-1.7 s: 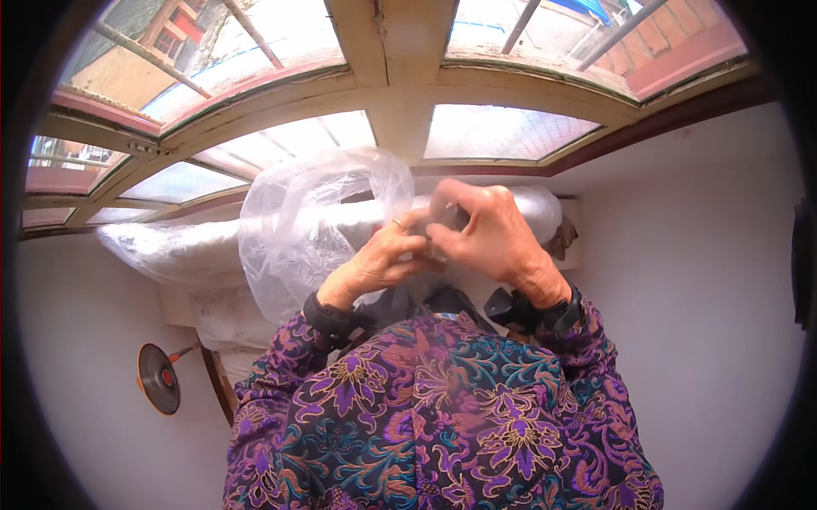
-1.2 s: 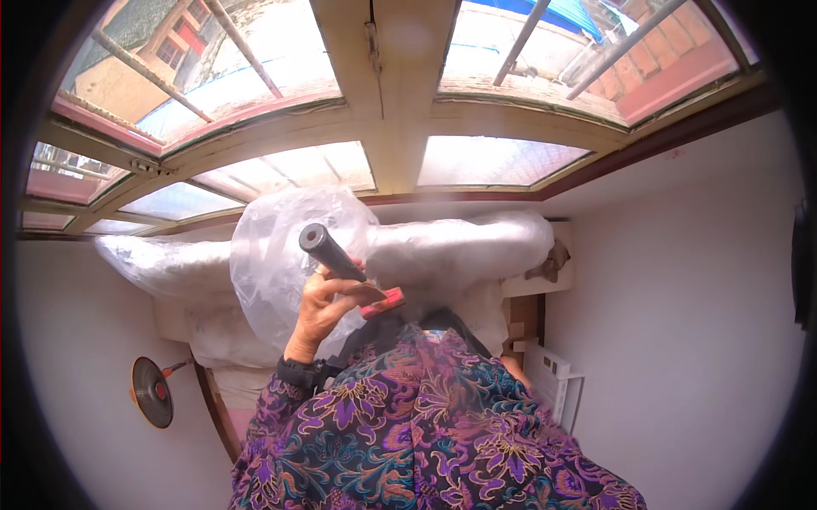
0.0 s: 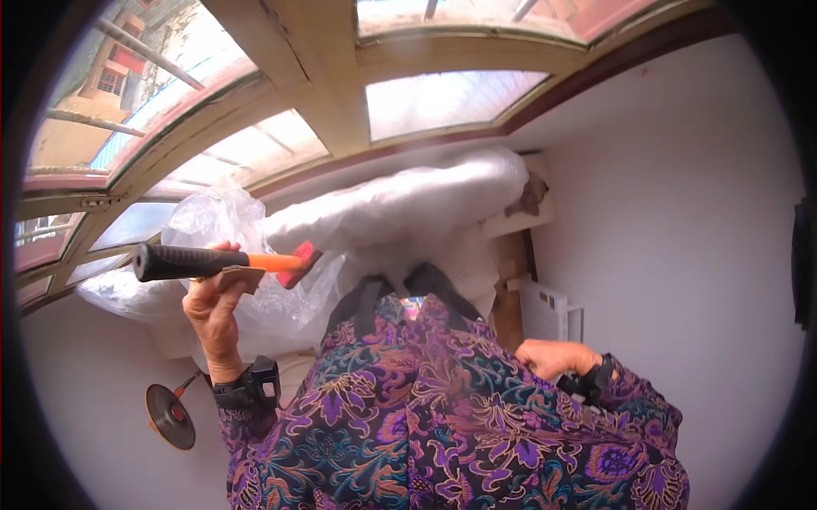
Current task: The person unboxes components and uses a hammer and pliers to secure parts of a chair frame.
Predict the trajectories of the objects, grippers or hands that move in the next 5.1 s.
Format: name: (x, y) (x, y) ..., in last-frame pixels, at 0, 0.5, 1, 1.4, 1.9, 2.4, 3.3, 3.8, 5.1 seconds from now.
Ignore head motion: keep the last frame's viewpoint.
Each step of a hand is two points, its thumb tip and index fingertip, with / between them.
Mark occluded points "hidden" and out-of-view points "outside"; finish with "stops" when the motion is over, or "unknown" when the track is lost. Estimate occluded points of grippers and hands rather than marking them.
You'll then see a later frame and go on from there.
hammer with orange and black handle: (249, 263) (246, 258) (256, 256) (289, 236) (366, 228) (370, 244) (422, 277) (480, 276) (451, 271)
clear plastic sheet: (243, 255) (257, 266) (275, 268) (303, 278) (331, 286) (335, 290) (312, 260) (313, 235) (257, 265)
small cardboard piece: (241, 278) (230, 275) (236, 270) (258, 243) (324, 237) (356, 271) (402, 307) (363, 254) (296, 327)
left hand: (236, 288)/(232, 262) (229, 281)/(218, 249) (231, 277)/(226, 242) (255, 248)/(259, 215) (323, 238)/(333, 224) (354, 271)/(358, 240) (400, 314)/(415, 304) (353, 268)/(356, 260) (295, 329)/(288, 330)
right hand: (523, 388)/(516, 383) (510, 360)/(500, 362) (478, 326)/(470, 321) (450, 314)/(445, 308) (413, 272)/(406, 261) (376, 265)/(367, 240) (417, 258)/(412, 258) (467, 280)/(466, 275) (449, 268)/(446, 271)

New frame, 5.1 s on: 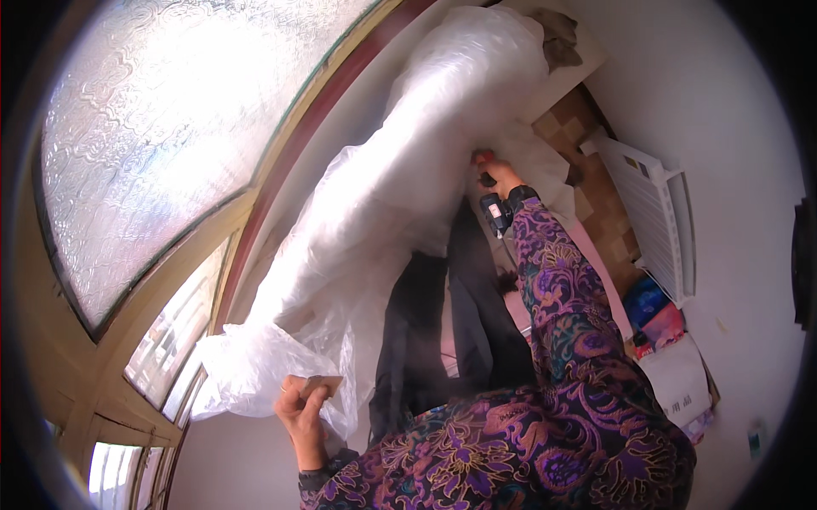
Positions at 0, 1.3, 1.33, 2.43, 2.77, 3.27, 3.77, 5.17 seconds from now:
hammer with orange and black handle: (484, 167) (491, 147) stops
clear plastic sheet: (262, 363) (263, 346) (263, 344) (262, 305) (261, 298) (261, 300) (257, 304) (307, 304)
small cardboard piece: (324, 385) (334, 299) (337, 292) (355, 184) (367, 161) (360, 162) stops
left hand: (324, 388)/(319, 393) (326, 312)/(325, 308) (331, 302)/(330, 298) (358, 192)/(359, 192) (371, 163)/(364, 164) (358, 167)/(348, 160) (352, 169)/(337, 151) (436, 140)/(419, 104)
right hand: (481, 160)/(481, 163) (524, 160)/(532, 140) (529, 165)/(535, 145) (456, 270)/(457, 259) (411, 188)/(410, 173) (376, 168)/(386, 161) (379, 168)/(389, 157) (473, 263)/(475, 257)

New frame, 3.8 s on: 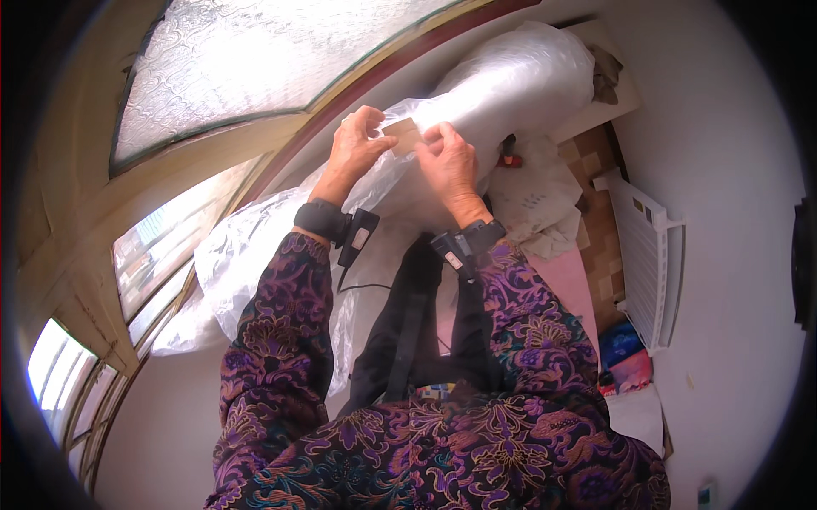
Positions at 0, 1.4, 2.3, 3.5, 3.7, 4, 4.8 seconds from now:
hammer with orange and black handle: (508, 153) (508, 153) (508, 153) (405, 54) (394, 65) (373, 84) (400, 117)
clear plastic sheet: (255, 249) (504, 329) stops
left hand: (392, 138)/(381, 119) (476, 134)/(471, 99) (422, 70)/(420, 38) (374, 27)/(384, 19) (362, 43)/(364, 42) (334, 81)/(332, 74) (372, 131)/(363, 119)
right hand: (419, 144)/(430, 137) (475, 256)/(478, 251) (518, 336)/(519, 331) (465, 331)/(466, 330) (459, 328)/(459, 327) (463, 326)/(463, 324) (466, 321)/(466, 321)

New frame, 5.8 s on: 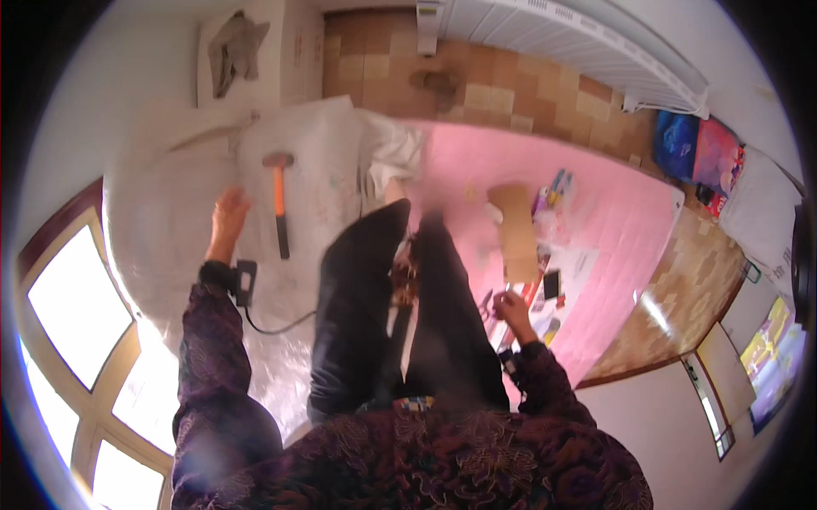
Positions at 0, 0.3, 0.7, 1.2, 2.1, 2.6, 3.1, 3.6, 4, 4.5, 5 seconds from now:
left hand: (248, 202)/(241, 192) (285, 187)/(277, 179) (299, 179)/(289, 172) (311, 155)/(292, 145) (323, 164)/(305, 150) (326, 167)/(308, 153) (322, 168)/(305, 152) (325, 170)/(306, 153) (324, 165)/(304, 151) stops
right hand: (496, 300)/(495, 301) (502, 284)/(502, 282) (501, 215)/(502, 213) (465, 27)/(476, 12) outside (449, 3)/outside (443, 3)/outside (449, 4)/outside (451, 1)/outside (459, 4)/outside (459, 0)/outside

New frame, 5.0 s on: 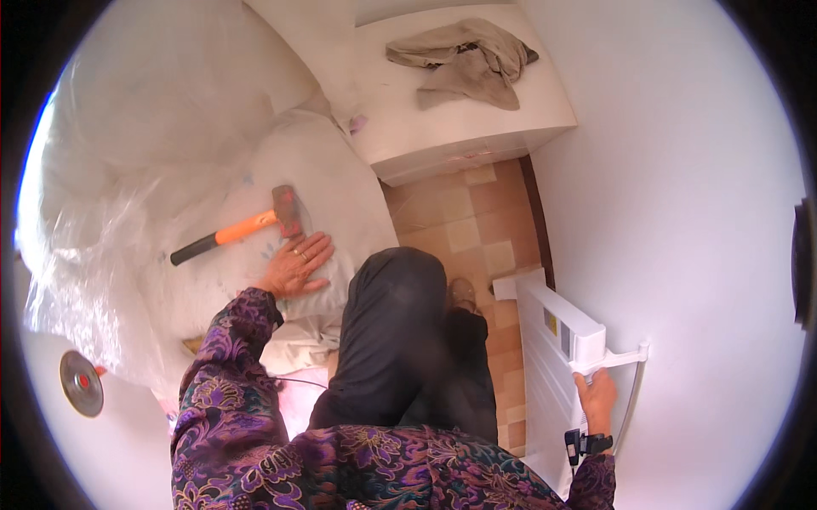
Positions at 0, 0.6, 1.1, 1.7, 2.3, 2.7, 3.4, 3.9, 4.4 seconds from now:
long brown cardboard sheet: (349, 463) (349, 463) (349, 463) (349, 463) (349, 463) (349, 463) (320, 477) (326, 476) (311, 487)
crumpled white tissue: (338, 439) (338, 439) (338, 439) (338, 439) (338, 439) (338, 439) (338, 439) (338, 434) (278, 440)
left hand: (325, 280)/(330, 246) (328, 274)/(327, 244) (334, 261)/(329, 239) (346, 249)/(335, 231) (356, 437)/(353, 438) (367, 458)/(371, 460) (369, 452)/(370, 449) (372, 458)/(372, 455) (354, 471)/(355, 467)
right hand: (576, 378)/(597, 375) (578, 376)/(596, 379) (591, 372)/(609, 376) (593, 363)/(612, 366) (535, 362)/(552, 362) (363, 421)/(373, 413) (346, 417)/(336, 412) (341, 435)/(338, 432) (283, 440)/(272, 438)

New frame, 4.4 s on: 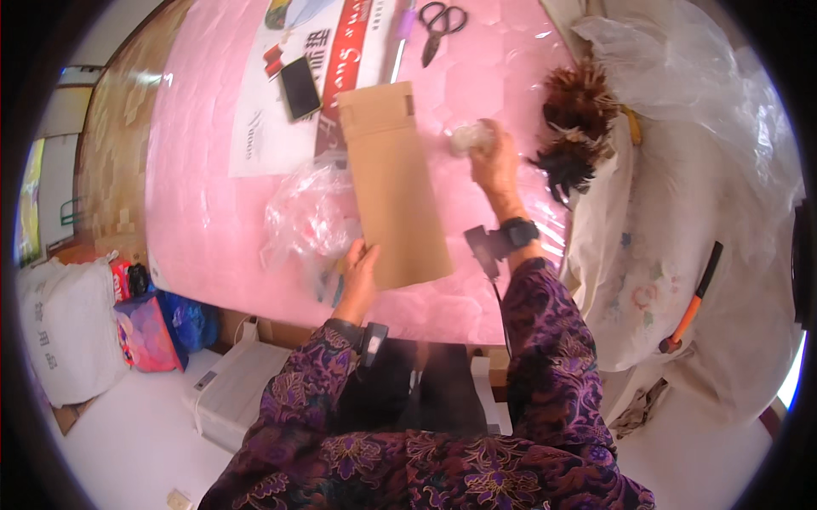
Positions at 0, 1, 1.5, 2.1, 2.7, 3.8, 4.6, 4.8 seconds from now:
long brown cardboard sheet: (393, 185) (290, 208) (255, 268) (225, 297) (173, 220) (180, 216) stops
crumpled white tissue: (477, 135) (567, 140) (539, 186) (464, 300) (235, 196) (231, 104) (442, 64) (433, 64)
brown feather duster: (576, 125) (568, 110) (551, 143) (451, 211) (188, 169) (197, 168) stops
black smartphone: (299, 88) (299, 88) (299, 88) (299, 88) (299, 88) (213, 95) (203, 102) (203, 102)
black scissors: (438, 28) (438, 28) (438, 28) (438, 28) (438, 28) (438, 28) (424, 27) (409, 29)
left hand: (377, 245)/(381, 245) (281, 296)/(285, 290) (270, 337)/(274, 329) (247, 350)/(250, 345) (178, 270)/(181, 260) (252, 228)/(229, 218) (246, 232)/(226, 222) (246, 232)/(225, 222)
right hand: (474, 143)/(482, 123) (556, 140)/(576, 143) (527, 196)/(533, 196) (456, 314)/(451, 304) (231, 218)/(235, 206) (233, 115)/(237, 99) (433, 63)/(443, 69) (422, 51)/(425, 55)

